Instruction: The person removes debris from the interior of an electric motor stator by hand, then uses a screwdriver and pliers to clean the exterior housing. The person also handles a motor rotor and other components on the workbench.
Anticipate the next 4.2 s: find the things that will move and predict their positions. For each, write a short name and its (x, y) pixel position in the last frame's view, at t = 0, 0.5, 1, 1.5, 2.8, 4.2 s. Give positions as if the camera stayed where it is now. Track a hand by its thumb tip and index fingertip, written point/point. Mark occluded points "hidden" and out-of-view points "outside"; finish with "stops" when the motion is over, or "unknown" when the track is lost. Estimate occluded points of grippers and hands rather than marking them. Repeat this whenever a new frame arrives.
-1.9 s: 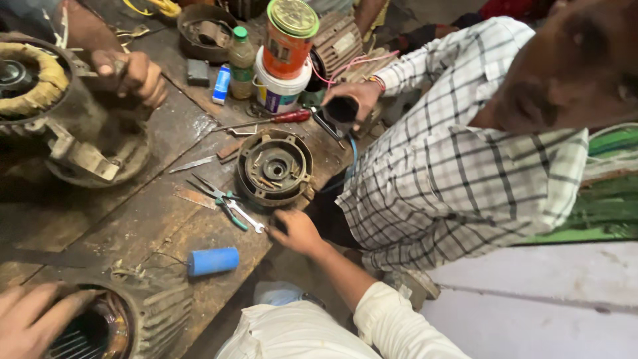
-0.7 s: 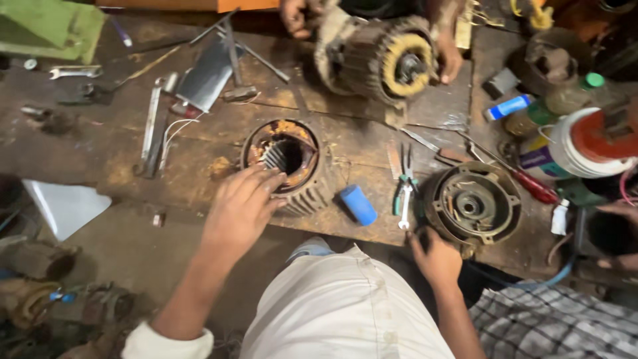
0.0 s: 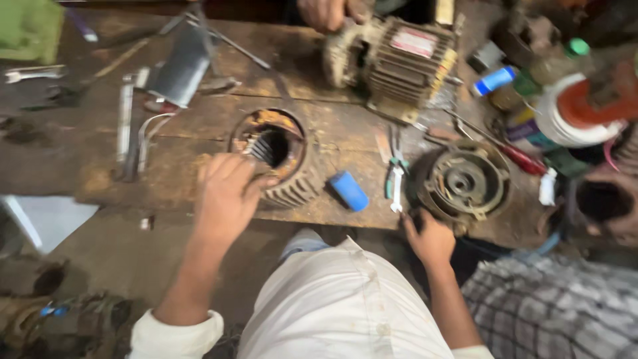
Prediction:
ribbed metal motor stator housing: (276, 158) (276, 158) (282, 157) (260, 181) (220, 156) (269, 158)
blue cylindrical capacitor: (349, 190) (349, 190) (347, 188) (334, 171) (184, 97) (205, 168)
small black terminal block: hidden hidden hidden hidden (173, 144) (241, 179)
left hand: (275, 180)/(261, 170) (273, 165)/(259, 164) (313, 198)/(283, 183) (257, 215)/(246, 185) (159, 158)/(169, 158) (235, 193)/(223, 186)
right hand: (403, 216)/(415, 215) (405, 217)/(416, 218) (348, 210)/(362, 198) (330, 180)/(355, 170) (254, 147)/(280, 130) (326, 149)/(330, 133)

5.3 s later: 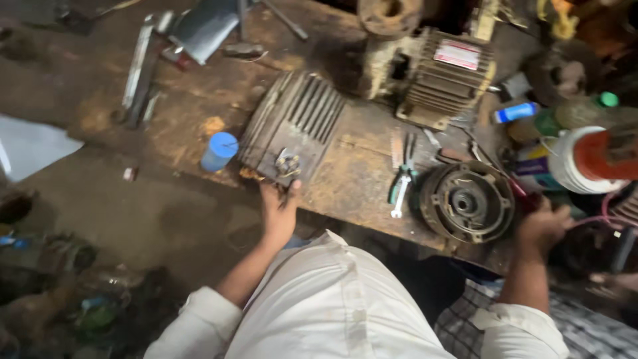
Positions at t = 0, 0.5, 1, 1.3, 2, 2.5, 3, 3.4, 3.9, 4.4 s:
small black terminal block: (287, 164) (265, 146) (258, 147) (267, 154) (269, 155) (269, 161) (202, 109) hidden hidden hidden
red-handled screwdriver: (513, 184) (543, 206) (543, 219) (386, 187) (289, 130) (274, 120) (276, 114) (279, 103) (282, 90) (262, 98)
left hand: (298, 184)/(284, 169) (278, 174)/(267, 160) (261, 164)/(243, 128) (280, 170)/(274, 137) (282, 171)/(285, 147) (283, 173)/(282, 149) (224, 140)/(245, 67) (257, 92)/(269, 95) (191, 59)/(242, 40) (271, 147)/(286, 139)
right hand: (547, 187)/(561, 194) (544, 221)/(561, 218) (578, 231)/(585, 196) (468, 224)/(419, 168) (309, 135)/(337, 97) (269, 100)/(304, 81) (285, 92)/(290, 87) (267, 84)/(275, 73) (264, 39)/(255, 83) (249, 68)/(245, 75)

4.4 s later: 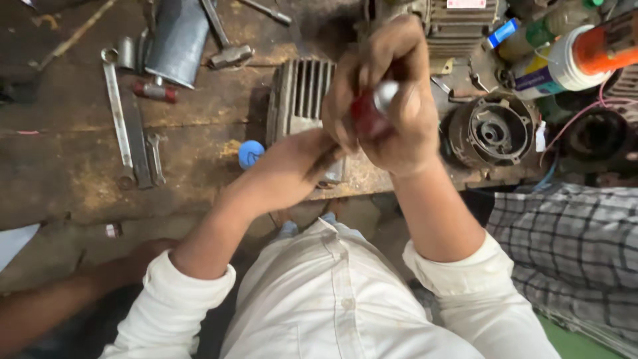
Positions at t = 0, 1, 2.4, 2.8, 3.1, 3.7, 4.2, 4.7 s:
blue cylindrical capacitor: (251, 155) (251, 155) (251, 155) (251, 155) (251, 155) (251, 155) (251, 155) (242, 171)
small black terminal block: hidden hidden (305, 156) (304, 157) (305, 158) (301, 154) (287, 174) (276, 161)
red-handled screwdriver: (367, 115) (381, 130) (427, 146) (430, 153) (442, 183) (508, 106) (382, 155) (371, 150)
left hand: (341, 153)/(346, 140) (343, 147)/(338, 137) (287, 168)/(300, 136) (291, 164)/(297, 136) (287, 163)/(299, 139) (312, 162)/(303, 135) (282, 186)/(281, 165) (291, 158)/(269, 155)
right hand: (411, 97)/(366, 100) (424, 88)/(364, 84) (464, 71)/(378, 89) (427, 108)/(389, 85) (467, 131)/(384, 104) (585, 96)/(522, 81) (389, 173)/(391, 164) (380, 171)/(385, 148)

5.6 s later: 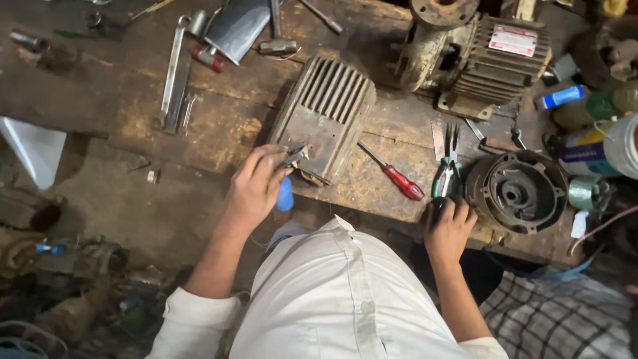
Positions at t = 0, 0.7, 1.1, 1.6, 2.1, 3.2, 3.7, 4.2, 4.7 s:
blue cylindrical capacitor: (284, 194) (276, 188) (270, 184) (267, 193) (265, 197) (265, 192) (263, 195) (265, 182) (276, 192)
small black terminal block: (294, 158) (296, 156) (286, 176) (286, 162) (289, 162) (276, 161) (277, 168) (286, 170) (291, 172)
green-handled long-nose pliers: (448, 163) (448, 163) (452, 160) (450, 163) (339, 207) (294, 177) (291, 175) (310, 187) (314, 190)
left hand: (288, 168)/(283, 153) (312, 161)/(295, 153) (294, 198)/(295, 162) (285, 164)/(281, 150) (284, 171)/(286, 151) (269, 170)/(274, 148) (274, 180)/(278, 153) (293, 176)/(291, 157) (292, 178)/(291, 161)
right hand: (433, 206)/(446, 198) (439, 198)/(455, 186) (445, 181)/(460, 168) (446, 178)/(445, 180) (338, 223)/(347, 223) (293, 187)/(286, 186) (292, 183)/(285, 185) (301, 197)/(299, 212) (309, 209)/(318, 210)

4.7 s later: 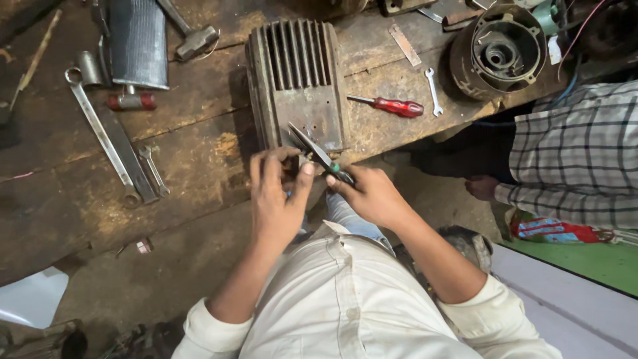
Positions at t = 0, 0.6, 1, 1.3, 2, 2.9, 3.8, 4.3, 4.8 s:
blue cylindrical capacitor: (303, 191) (316, 194) (323, 196) (319, 193) (320, 186) (317, 189) (304, 193) (297, 195) (309, 197)
small black terminal block: (302, 163) (298, 175) (304, 175) (298, 176) (292, 174) (301, 177) (298, 176) (299, 176) (293, 179)
green-handled long-nose pliers: (330, 165) (316, 159) (330, 164) (332, 160) (351, 177) (322, 166) (325, 163) (321, 166) (358, 187)
left hand: (308, 168)/(294, 152) (303, 177)/(292, 159) (304, 182)/(291, 162) (306, 183)/(292, 160) (309, 188)/(283, 152) (314, 190)/(292, 156) (315, 177)/(292, 162) (313, 178)/(289, 164) (305, 178)/(287, 169)
right hand: (331, 184)/(337, 179) (317, 169)/(308, 183) (343, 154)/(327, 178) (336, 170)/(325, 174) (355, 191)/(363, 189) (327, 186)/(328, 198) (331, 179)/(341, 162) (323, 180)/(324, 172) (363, 201)/(376, 200)

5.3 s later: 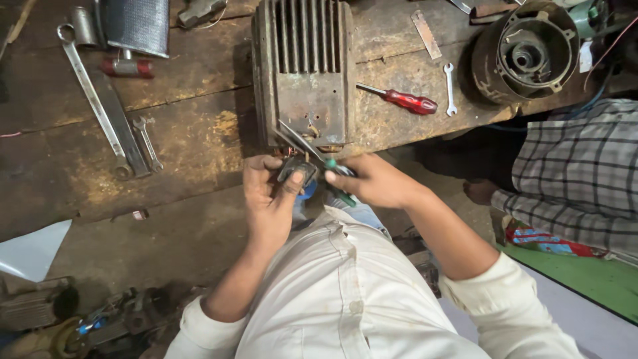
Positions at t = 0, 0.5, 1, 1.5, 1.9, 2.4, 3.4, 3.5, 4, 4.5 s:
ribbed metal motor stator housing: (304, 75) (304, 75) (304, 75) (304, 75) (304, 75) (304, 75) (304, 75) (304, 75) (311, 79) (323, 90)
blue cylindrical capacitor: (308, 188) (298, 187) (256, 209) (411, 211) outside (507, 41) (536, 36) stops
small black terminal block: (296, 172) (285, 168) (230, 208) (377, 232) outside (502, 36) (537, 69) stops
green-handled long-nose pliers: (327, 165) (319, 162) (388, 171) (371, 117) (385, 128) stops
left hand: (297, 174)/(279, 164) (289, 169)/(273, 159) (229, 212)/(211, 190) (365, 247)/(322, 176) outside (505, 42)/(506, 18) (302, 68)/(289, 50) (272, 63)/(256, 47) (284, 53)/(269, 23) (293, 16)/(290, 25)
right hand: (328, 179)/(341, 185) (310, 174)/(318, 172) (384, 186)/(394, 184) (366, 135)/(384, 102) (455, 170)/(468, 161) (444, 198)/(451, 193) (422, 176)/(431, 163) (415, 167)/(423, 152) (320, 162)/(359, 117) (354, 139)/(383, 102)

